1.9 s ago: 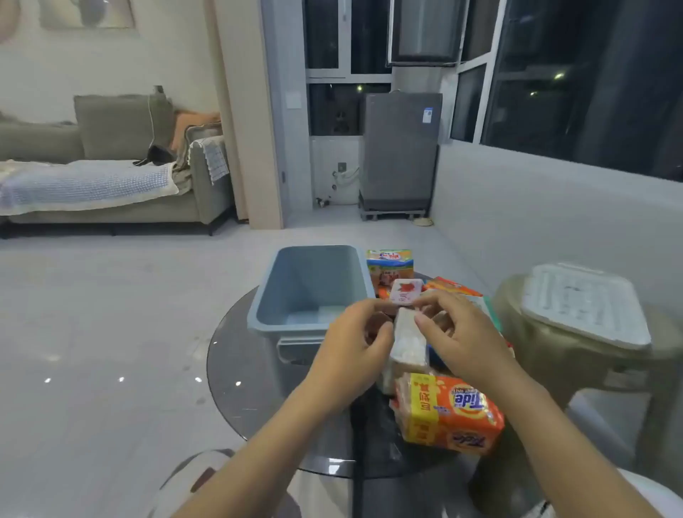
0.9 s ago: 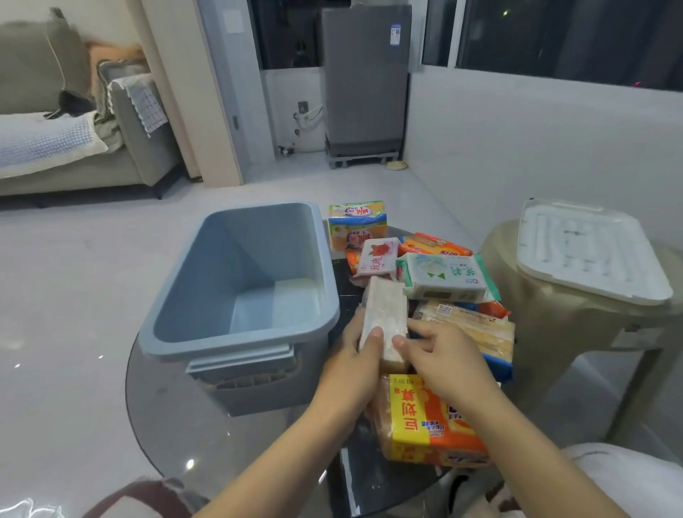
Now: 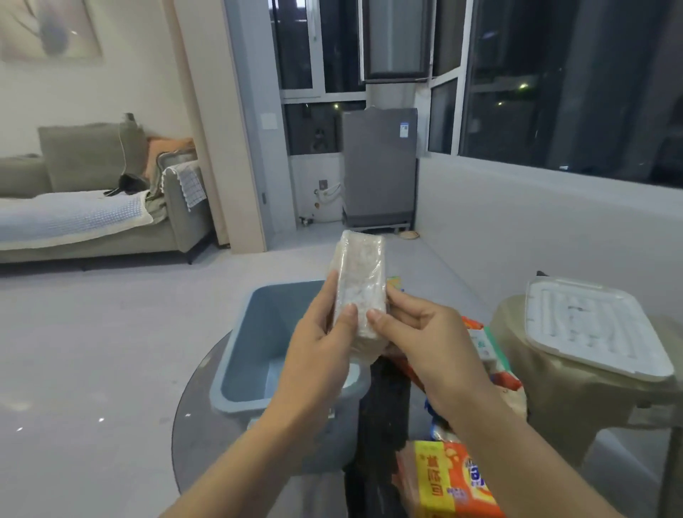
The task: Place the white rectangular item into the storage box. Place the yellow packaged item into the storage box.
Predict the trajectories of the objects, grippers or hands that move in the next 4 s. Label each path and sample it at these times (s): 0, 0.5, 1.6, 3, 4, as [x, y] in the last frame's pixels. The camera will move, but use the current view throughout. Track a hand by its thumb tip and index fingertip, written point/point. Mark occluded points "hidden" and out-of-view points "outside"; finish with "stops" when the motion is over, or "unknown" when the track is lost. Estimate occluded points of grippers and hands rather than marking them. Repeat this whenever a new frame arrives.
white rectangular soap block: [361, 288] [295, 343] [300, 359] [334, 341] [334, 341]
yellow multicoloured soap pack: [394, 284] [394, 284] [394, 284] [383, 288] [402, 265]
left hand: [352, 304]/[346, 263] [288, 343]/[305, 324] [306, 368]/[298, 366] [375, 272]/[374, 269] [411, 260]/[408, 226]
right hand: [368, 317]/[370, 279] [302, 342]/[301, 331] [327, 340]/[341, 295] [403, 295]/[397, 288] [417, 310]/[418, 323]

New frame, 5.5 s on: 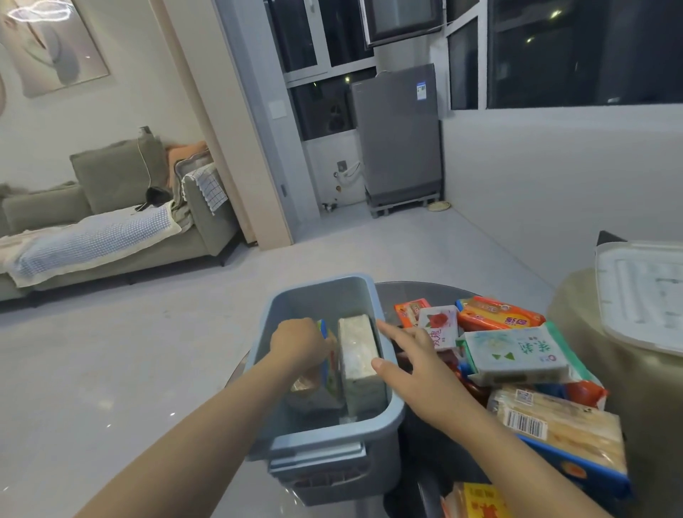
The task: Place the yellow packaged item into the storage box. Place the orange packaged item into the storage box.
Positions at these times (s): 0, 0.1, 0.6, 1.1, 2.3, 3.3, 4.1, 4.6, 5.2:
yellow multicoloured soap pack: [317, 372] [318, 372] [319, 367] [317, 364] [310, 348] stops
orange Tide soap pack: [477, 502] [477, 502] [477, 502] [477, 502] [477, 502] [505, 451] [335, 324] [304, 376] [316, 411]
left hand: [328, 334]/[306, 343] [329, 337]/[307, 338] [314, 347]/[309, 349] [317, 360]/[328, 354] [481, 432]/[488, 406] [450, 422]/[464, 436] [277, 328]/[285, 329] [265, 352]/[257, 326] [262, 369]/[262, 335]
right hand: [369, 354]/[372, 312] [367, 353]/[371, 313] [367, 351]/[369, 311] [369, 354]/[371, 313] [508, 445]/[495, 431] [561, 440]/[547, 410] [339, 292]/[344, 273] [284, 349]/[292, 353] [295, 389]/[304, 396]

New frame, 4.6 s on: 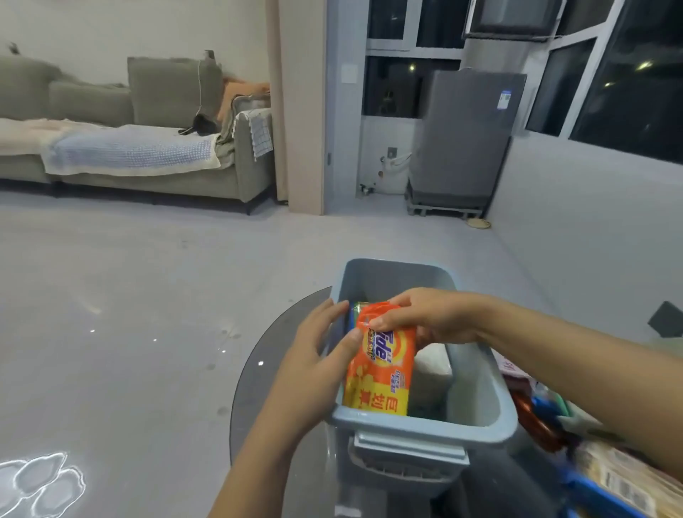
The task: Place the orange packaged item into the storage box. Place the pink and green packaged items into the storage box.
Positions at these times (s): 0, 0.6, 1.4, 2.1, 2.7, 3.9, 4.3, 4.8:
orange Tide soap pack: [381, 359] [368, 396] [374, 397] stops
pink rose soap pack: [510, 366] [510, 366] [510, 366] [510, 366] [510, 366] [510, 366] [510, 366] [514, 350]
green and white soap pack: [614, 412] [614, 412] [614, 412] [614, 412] [614, 412] [578, 370] [584, 345] [607, 362]
left hand: [362, 322]/[356, 292] [341, 338]/[348, 302] [336, 333]/[336, 300] [401, 347]/[400, 314] [644, 411]/[665, 389] [568, 373]/[546, 359] [540, 335]/[553, 346] [502, 351]/[490, 348]
right hand: [367, 323]/[367, 330] [355, 368]/[356, 376] [366, 355]/[368, 353] [464, 355]/[455, 344] [639, 406]/[621, 393] [606, 369]/[608, 341] [602, 341]/[606, 337] [623, 339]/[645, 339]

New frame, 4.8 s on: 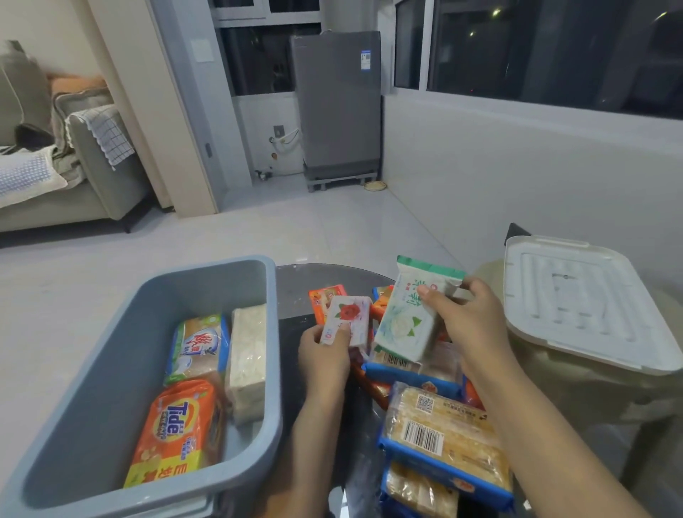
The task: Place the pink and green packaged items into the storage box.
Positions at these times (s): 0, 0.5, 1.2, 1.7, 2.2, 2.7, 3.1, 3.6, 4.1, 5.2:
pink rose soap pack: [347, 320] [372, 294] [203, 344] [217, 406] [238, 425] [244, 431] [249, 435] [230, 438] [230, 438] hidden
green and white soap pack: [415, 310] [474, 321] [341, 360] [312, 343] [308, 346] [306, 355] [305, 354] [304, 355] [274, 343] [243, 423]
left hand: [341, 324]/[334, 323] [374, 306]/[359, 291] [207, 332]/[226, 340] [217, 386]/[215, 408] [231, 420]/[228, 436] [266, 421]/[236, 426] [270, 433]/[230, 433] [245, 376]/[221, 408] [269, 305]/[281, 303] [253, 395]/[229, 413]
right hand: [422, 285]/[443, 277] [478, 282]/[496, 278] [350, 320]/[355, 311] [305, 296]/[309, 299] [305, 297]/[309, 302] [306, 308]/[309, 311] [307, 313]/[309, 313] [301, 305]/[309, 305] [283, 287]/[284, 292] [257, 342]/[258, 298]

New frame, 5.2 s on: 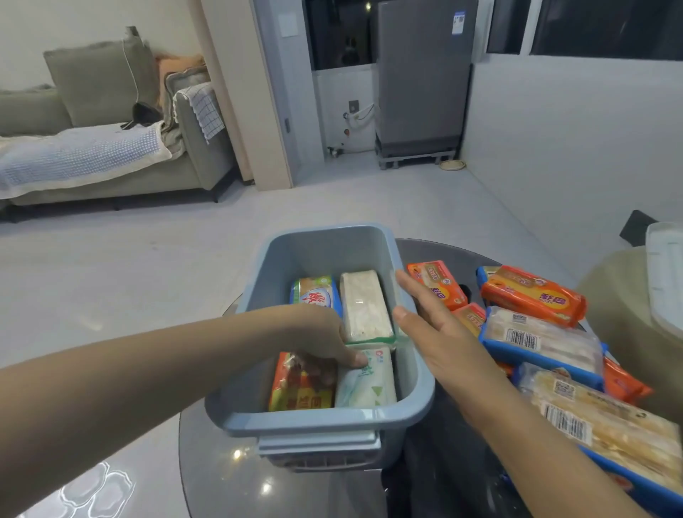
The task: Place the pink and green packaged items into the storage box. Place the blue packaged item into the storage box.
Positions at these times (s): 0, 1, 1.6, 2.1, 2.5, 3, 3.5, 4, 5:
blue-edged clear soap pack: [600, 433] [600, 433] [598, 434] [556, 417] [530, 406] [521, 405] [548, 404] [564, 315] [320, 295]
blue-edged clear pale soap pack: [542, 344] [542, 344] [542, 344] [542, 344] [539, 345] [544, 348] [612, 322] outside [415, 284]
left hand: [373, 354]/[345, 367] [442, 308]/[456, 297] [567, 390]/[535, 375] [522, 379]/[522, 385] [500, 378]/[492, 382] [493, 381]/[482, 382] [515, 368]/[488, 357] [529, 294]/[507, 295] [309, 288]/[310, 294]
right hand: [395, 303]/[396, 260] [498, 321]/[479, 304] [606, 396]/[601, 372] [573, 388]/[571, 368] [552, 350]/[570, 341] [551, 359]/[584, 347] [618, 314]/[666, 329] outside [427, 270]/[459, 293]

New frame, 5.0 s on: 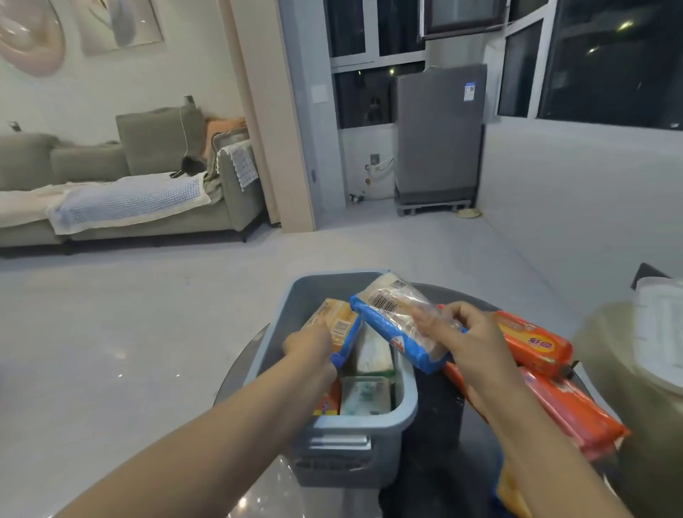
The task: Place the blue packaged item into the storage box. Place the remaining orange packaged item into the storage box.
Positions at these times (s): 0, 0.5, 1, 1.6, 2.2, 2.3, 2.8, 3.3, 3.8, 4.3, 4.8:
blue-edged clear soap pack: [332, 329] [333, 328] [330, 327] [326, 330] [327, 355] stops
blue-edged clear pale soap pack: [403, 320] [430, 335] [430, 339] [396, 333] [324, 312] [324, 311] [313, 326] [321, 326] stops
orange soap pack: [457, 376] [457, 376] [457, 376] [457, 376] [457, 376] [457, 376] [457, 376] [457, 376] [457, 376] [491, 385] [483, 383]
left hand: [323, 322]/[323, 328] [334, 334]/[323, 339] [333, 319]/[329, 335] [326, 311]/[327, 329] [293, 300]/[304, 301] [296, 303]/[299, 296] [307, 325]/[298, 294] [324, 301]/[326, 288] [473, 311]/[475, 300] [490, 347]/[453, 339] [497, 374]/[444, 356]
right hand: [414, 310]/[441, 330] [440, 323]/[460, 343] [444, 330]/[457, 344] [407, 317]/[426, 337] [329, 303]/[339, 309] [329, 301]/[338, 309] [326, 319]/[327, 334] [372, 302]/[360, 290] [529, 329]/[513, 318] [529, 351]/[555, 335] [521, 351]/[549, 329]

